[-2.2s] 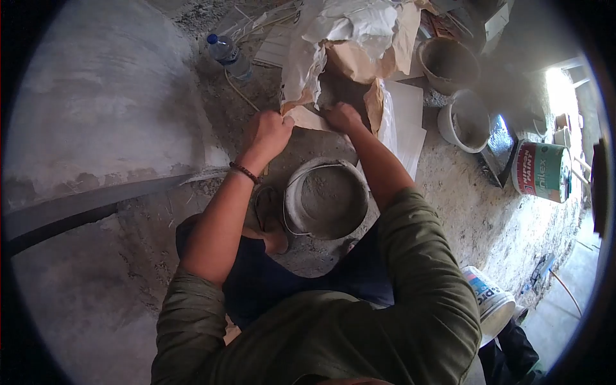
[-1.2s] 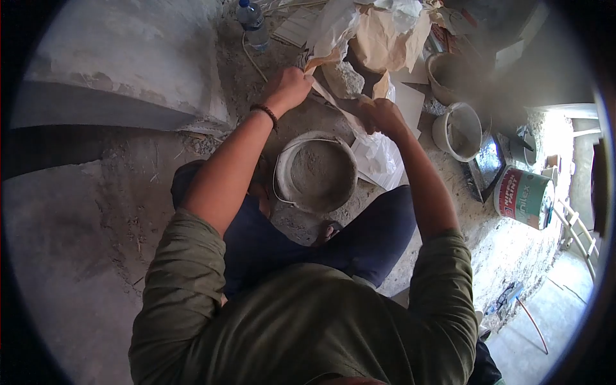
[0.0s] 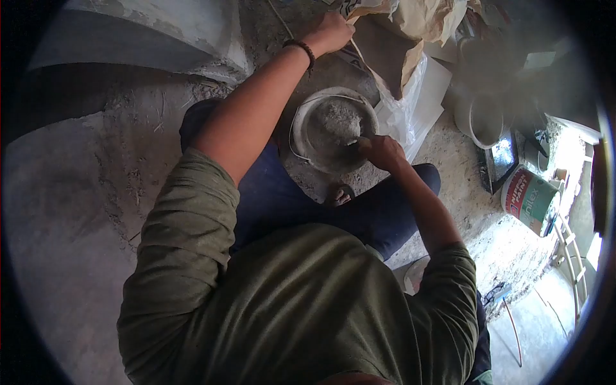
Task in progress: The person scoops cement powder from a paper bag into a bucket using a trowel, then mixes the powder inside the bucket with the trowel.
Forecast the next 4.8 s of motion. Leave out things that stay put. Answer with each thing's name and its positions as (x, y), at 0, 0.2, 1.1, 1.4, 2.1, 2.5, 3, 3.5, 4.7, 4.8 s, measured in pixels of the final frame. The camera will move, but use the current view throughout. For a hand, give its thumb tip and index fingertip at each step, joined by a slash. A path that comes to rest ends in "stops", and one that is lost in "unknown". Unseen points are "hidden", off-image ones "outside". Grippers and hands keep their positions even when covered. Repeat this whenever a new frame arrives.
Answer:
trowel with wooden handle: (350, 135) (347, 142) (353, 131) (365, 121) (412, 76) (382, 37) (356, 37) (369, 35) (369, 137) (363, 136)
paper cement bag: (395, 40) (394, 41) (393, 45) (401, 39) (409, 32) (421, 20) (409, 15) (412, 12) (398, 38) (396, 38)
left hand: (349, 26)/(336, 29) (351, 27)/(336, 30) (355, 30)/(340, 31) (352, 28)/(337, 32) (341, 35)/(327, 37) (364, 26)/(349, 33) (357, 29)/(343, 33) (358, 24)/(343, 31) (367, 23)/(355, 31) (366, 23)/(353, 31)
right hand: (364, 149)/(375, 147) (361, 152)/(371, 150) (380, 153)/(374, 138) (381, 148)/(378, 130) (414, 111)/(418, 102) (381, 53)/(382, 55) (359, 52)/(358, 49) (375, 51)/(379, 55) (388, 153)/(392, 152) (379, 148)/(384, 147)

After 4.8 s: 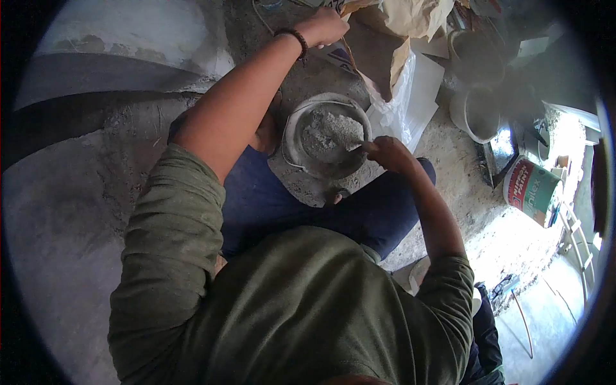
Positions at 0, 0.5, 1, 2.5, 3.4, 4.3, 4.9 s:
trowel with wooden handle: (354, 141) (346, 135) (342, 127) (350, 150) (360, 153) (351, 134) (354, 151)
grey mixing bucket with wire handle: (327, 137) (327, 137) (327, 137) (342, 141) (343, 142) (330, 135) (332, 135)
paper cement bag: (377, 40) (379, 43) (378, 42) (388, 16) stops
left hand: (347, 28)/(334, 37) (345, 28)/(332, 37) (344, 27)/(333, 38) (319, 116)/(315, 118) (320, 116)/(316, 116) (296, 101)/(291, 91) (81, 41)/(48, 63)
right hand: (371, 152)/(376, 151) (360, 145)/(361, 144) (358, 144)/(360, 143) (352, 163)/(357, 163) (358, 167)/(364, 166) (355, 156)/(360, 148) (446, 257)/(463, 249)

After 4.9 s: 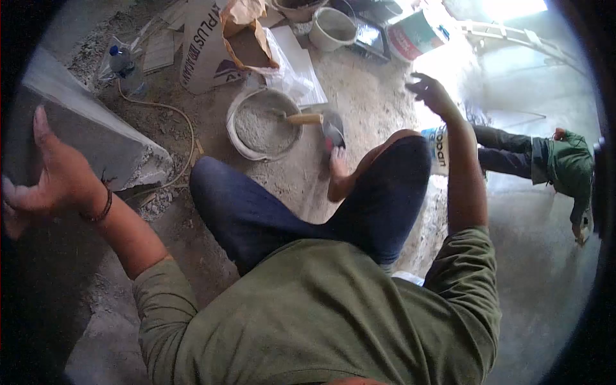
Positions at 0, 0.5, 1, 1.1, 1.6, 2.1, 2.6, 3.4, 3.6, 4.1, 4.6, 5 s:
black flip-flop with red and grey strap: (334, 138) (324, 129) (319, 143) (333, 121) (405, 123) (470, 131) (347, 133) (323, 189) stops
right hand: (407, 87)/(409, 78) (339, 151)/(339, 152) (333, 146)/(336, 145) (346, 123)/(350, 124) unknown

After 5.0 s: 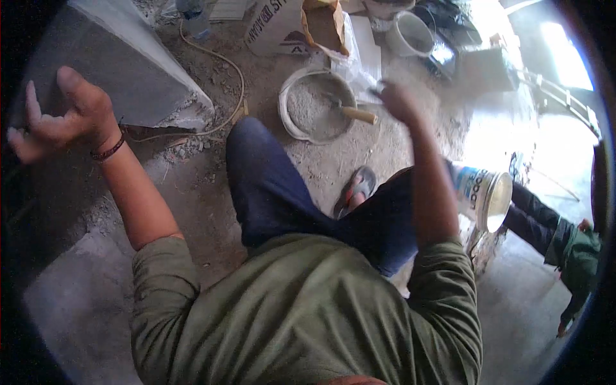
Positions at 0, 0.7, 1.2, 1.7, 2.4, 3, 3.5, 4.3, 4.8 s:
trowel with wooden handle: (344, 109) (319, 75) (311, 86) (306, 86) (324, 103) (327, 90) (335, 105) (354, 111) (338, 128)
left hand: (73, 66)/(42, 84) (285, 104)/(277, 109) (284, 97)/(279, 100) (284, 96)/(280, 98) (291, 99)/(284, 103) (294, 99)/(287, 102) (296, 97)/(289, 101) stops
right hand: (375, 96)/(384, 87) (331, 81)/(333, 78) (329, 93)/(329, 92) (327, 97)/(326, 96) (338, 112)/(338, 111) (341, 98)/(343, 96) (345, 108)/(349, 106) (362, 115)/(366, 116) (344, 125)/(348, 133)

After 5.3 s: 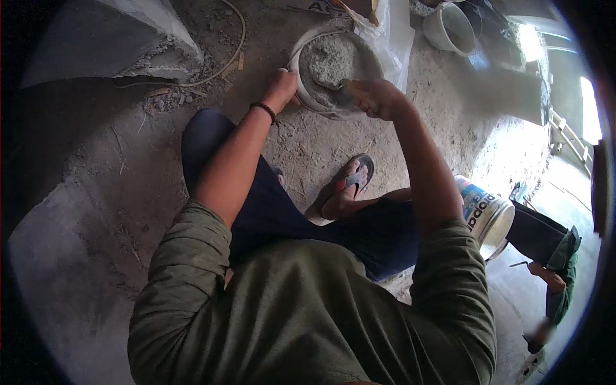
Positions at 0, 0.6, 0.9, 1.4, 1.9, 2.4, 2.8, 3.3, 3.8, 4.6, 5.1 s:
trowel with wooden handle: (342, 85) (359, 61) (344, 63) (336, 47) (331, 55) (351, 55) (342, 82) (345, 59) (352, 56) (363, 85) (341, 88)
left hand: (295, 69)/(295, 81) (289, 45)/(283, 49) (294, 49)/(285, 49) (295, 48)/(287, 49) (293, 55)/(285, 55) (293, 56)/(284, 59) (298, 67)/(293, 77) (292, 69)/(286, 73) (292, 68)/(286, 74) stops
right hand: (355, 84)/(352, 92) (390, 77)/(388, 75) (359, 81)/(359, 80) (358, 65)/(358, 62) (354, 76)/(355, 75) (370, 77)/(370, 74) (363, 99)/(362, 95) (365, 75)/(364, 69) (371, 77)/(373, 74) (367, 89)/(372, 88) (355, 103)/(354, 96)

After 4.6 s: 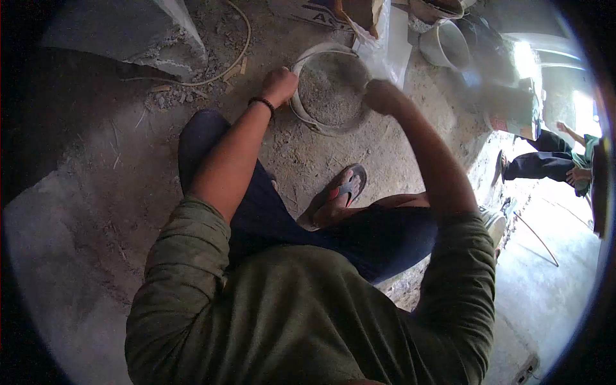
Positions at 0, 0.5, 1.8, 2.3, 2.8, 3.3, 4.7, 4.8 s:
trowel with wooden handle: (361, 94) (340, 96) (344, 102) (360, 75) (382, 83) outside outside outside
left hand: (295, 76)/(288, 82) (297, 75)/(290, 82) (286, 73)/(281, 76) (286, 69)/(276, 74) (267, 33)/(251, 28) unknown
right hand: (364, 98)/(369, 98) (352, 110)/(352, 104) (353, 113)/(356, 117) (381, 92)/(378, 85) (397, 97)/(394, 87) (363, 7)/(364, 8) (351, 3)/(349, 2) (357, 3)/(355, 5)

